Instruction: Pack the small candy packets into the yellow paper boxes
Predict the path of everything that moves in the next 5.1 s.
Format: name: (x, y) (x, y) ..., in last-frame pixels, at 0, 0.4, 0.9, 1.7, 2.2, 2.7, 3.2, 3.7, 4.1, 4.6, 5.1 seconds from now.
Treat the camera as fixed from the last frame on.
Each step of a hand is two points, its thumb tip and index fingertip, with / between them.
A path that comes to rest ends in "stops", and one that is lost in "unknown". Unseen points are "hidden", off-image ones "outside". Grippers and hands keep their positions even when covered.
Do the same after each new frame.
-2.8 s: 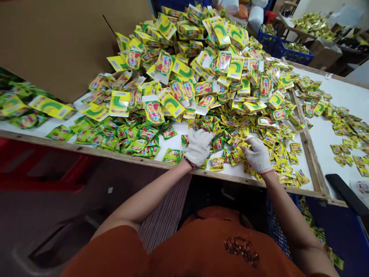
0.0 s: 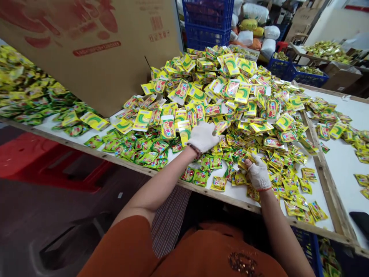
yellow paper candy box: (220, 126) (236, 155) (243, 160) (236, 161) (236, 167) (236, 164) (237, 166) (237, 167) (238, 166) (235, 176) (230, 181)
bunch of small candy packets: (244, 163) (252, 158) (265, 159) (252, 159) (248, 166) (248, 164) (246, 165) (245, 165) hidden hidden hidden
left hand: (221, 134)/(213, 131) (231, 152)/(242, 153) (242, 159)/(243, 155) (237, 168)/(236, 154) (232, 172)/(236, 160) (233, 170)/(236, 158) (233, 171)/(237, 159) (232, 171)/(238, 159) (232, 170)/(238, 157) (229, 182)/(237, 167) (233, 141)/(226, 137)
right hand: (247, 157)/(247, 152) (254, 154)/(256, 152) (271, 152)/(272, 152) (253, 157)/(253, 155) (247, 167)/(249, 170) (248, 162)/(248, 163) (247, 164)/(246, 167) (245, 167)/(243, 166) (244, 164)/(247, 168) (247, 168)/(247, 175) (244, 152)/(245, 152)

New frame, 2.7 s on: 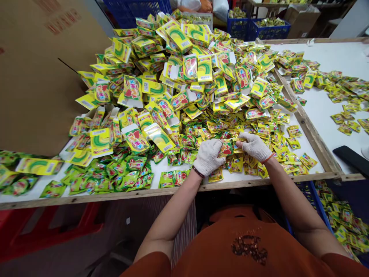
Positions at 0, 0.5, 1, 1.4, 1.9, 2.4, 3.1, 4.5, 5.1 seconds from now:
yellow paper candy box: (226, 148) (227, 150) (228, 151) (228, 150) (227, 161) (225, 167) stops
left hand: (224, 156)/(223, 142) (224, 157)/(225, 143) (223, 157)/(226, 144) (223, 156)/(226, 141) (224, 169)/(227, 152) (214, 127)/(205, 126) (221, 134)/(222, 132) (171, 142)/(147, 131) (199, 151)/(201, 142)
right hand: (236, 143)/(237, 144) (236, 146)/(235, 148) (234, 149)/(232, 149) (232, 147)/(236, 150) (236, 150)/(238, 156) (229, 134)/(230, 133) (228, 132)/(229, 131) (228, 134)/(228, 131) (229, 132)/(231, 132)

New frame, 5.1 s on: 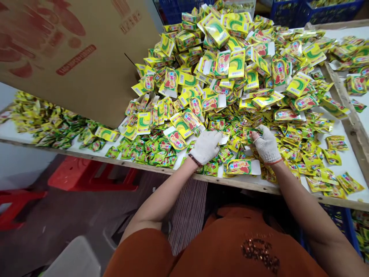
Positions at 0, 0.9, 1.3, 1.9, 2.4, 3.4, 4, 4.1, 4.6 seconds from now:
yellow paper candy box: (219, 139) (237, 139) (240, 141) (241, 141) (242, 141) (229, 162) stops
left hand: (217, 145)/(221, 136) (236, 141)/(232, 136) (237, 142)/(233, 135) (240, 144)/(236, 135) (241, 145)/(238, 135) (230, 146)/(230, 143) (229, 131)/(224, 130) (233, 131)/(229, 130) (229, 129)/(229, 122)
right hand: (252, 131)/(253, 131) (245, 138)/(245, 137) (247, 140)/(246, 140) (247, 136)/(247, 138) (247, 142)/(246, 141) (252, 133)/(254, 133) (251, 134)/(255, 129) (249, 135)/(253, 127) (243, 142)/(241, 133)

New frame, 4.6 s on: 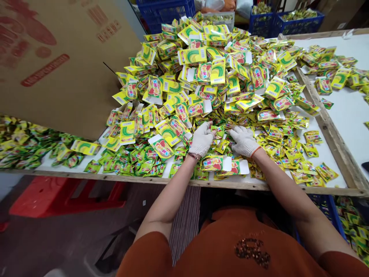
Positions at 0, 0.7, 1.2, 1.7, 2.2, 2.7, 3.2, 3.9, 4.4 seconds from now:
yellow paper candy box: (199, 109) (199, 109) (199, 109) (199, 109) (199, 106) (221, 138) (227, 139) (228, 138) hidden
bunch of small candy packets: hidden (244, 133) (230, 134) (233, 134) (235, 135) (237, 135) (237, 136) hidden hidden
left hand: (216, 132)/(216, 125) (216, 132)/(215, 131) (227, 135)/(223, 130) (234, 133)/(227, 133) (198, 116)/(198, 102) (221, 145)/(220, 133) (223, 143)/(225, 131) (223, 144)/(225, 131) unknown
right hand: (232, 144)/(229, 135) (241, 133)/(244, 132) (233, 136)/(236, 135) (231, 136)/(233, 130) (233, 135)/(233, 131) (235, 134)/(235, 132) (237, 134)/(239, 136) (234, 138)/(235, 141) (240, 140)/(226, 137)

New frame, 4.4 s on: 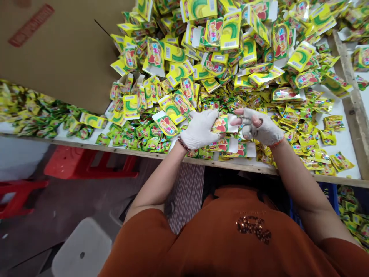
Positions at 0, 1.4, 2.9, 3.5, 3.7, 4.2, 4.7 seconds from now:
yellow paper candy box: (240, 150) (204, 126) hidden hidden hidden hidden hidden
yellow paper candy box: (222, 145) hidden hidden (179, 151) stops
yellow paper candy box: (185, 107) (185, 107) (185, 107) (185, 107) (185, 107) (185, 107) (182, 92)
bunch of small candy packets: hidden hidden (237, 136) (244, 127) (241, 126) (239, 130) (242, 126)
right hand: (251, 120)/(234, 116) (201, 145)/(198, 141) (238, 138)/(237, 138) (245, 120)/(253, 127) (243, 121)/(251, 128) (238, 127)/(241, 120) (243, 123)/(245, 118)

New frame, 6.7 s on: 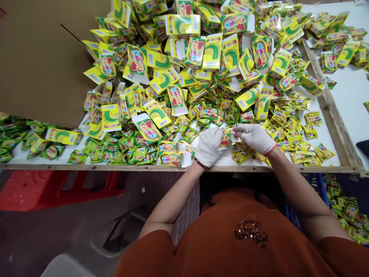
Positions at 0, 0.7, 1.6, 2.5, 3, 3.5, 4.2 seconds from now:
yellow paper candy box: (225, 139) (212, 154) stops
yellow paper candy box: (177, 100) (177, 100) (177, 100) (177, 100) (174, 95) (201, 120) (220, 135)
left hand: (226, 143)/(223, 130) (204, 128)/(205, 126) (227, 129)/(229, 125) (230, 133)/(225, 125) (185, 104)/(193, 98) (196, 122)/(199, 113) (218, 140)/(219, 130)
right hand: (234, 138)/(233, 139) (240, 147)/(240, 146) (235, 128)/(235, 131) (230, 132)/(230, 128) (228, 128)/(229, 130) (234, 124)/(234, 124) (229, 132)/(230, 133)

